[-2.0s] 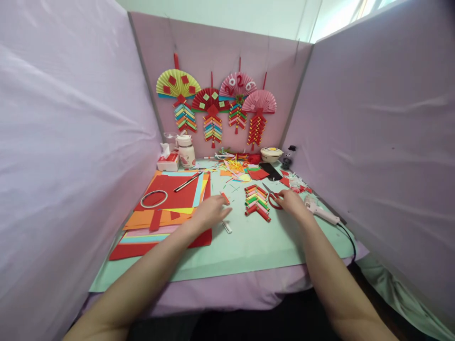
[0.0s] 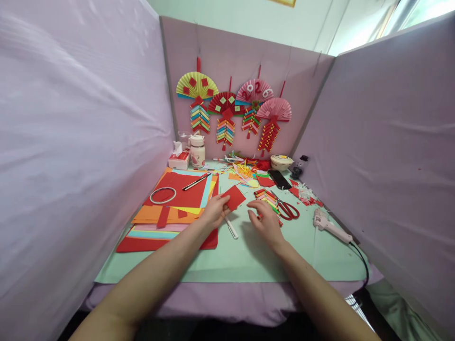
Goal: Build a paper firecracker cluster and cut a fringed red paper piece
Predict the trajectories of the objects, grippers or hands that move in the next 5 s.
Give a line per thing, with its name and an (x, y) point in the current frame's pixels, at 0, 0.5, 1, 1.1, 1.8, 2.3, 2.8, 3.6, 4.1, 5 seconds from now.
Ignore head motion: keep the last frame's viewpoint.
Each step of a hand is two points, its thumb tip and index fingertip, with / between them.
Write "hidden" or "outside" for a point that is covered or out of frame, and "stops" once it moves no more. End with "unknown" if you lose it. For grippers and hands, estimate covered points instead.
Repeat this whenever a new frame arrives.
small red paper piece: (234, 197) (222, 189) (223, 190) (223, 191) (236, 201) (229, 196) stops
red-handled scissors: (285, 208) (284, 205) (283, 205) (288, 203) (256, 202) (254, 207) (248, 211) stops
left hand: (232, 197)/(233, 195) (219, 189)/(218, 186) (219, 190)/(218, 188) (219, 190)/(218, 188) (236, 198)/(235, 196) (232, 195)/(230, 194) (232, 196)/(231, 191) stops
right hand: (251, 211)/(246, 208) (283, 205)/(282, 204) (287, 210)/(289, 210) (291, 208)/(293, 209) (247, 204)/(254, 201) (246, 213)/(255, 208) (244, 219)/(253, 215) (244, 218)/(253, 215) (243, 217)/(254, 216) (244, 216)/(255, 217)

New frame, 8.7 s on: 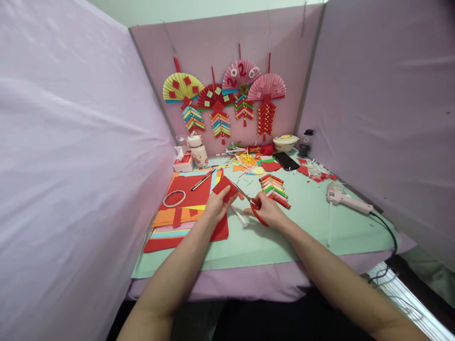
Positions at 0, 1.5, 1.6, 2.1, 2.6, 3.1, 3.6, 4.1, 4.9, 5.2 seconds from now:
left hand: (231, 187)/(229, 184) (234, 188)/(233, 184) (234, 188)/(233, 184) (234, 188)/(234, 185) (234, 188)/(234, 185) (237, 190)/(237, 187) (238, 190)/(237, 187) (238, 190)/(237, 187) (239, 191)/(238, 187) (232, 187)/(231, 184)

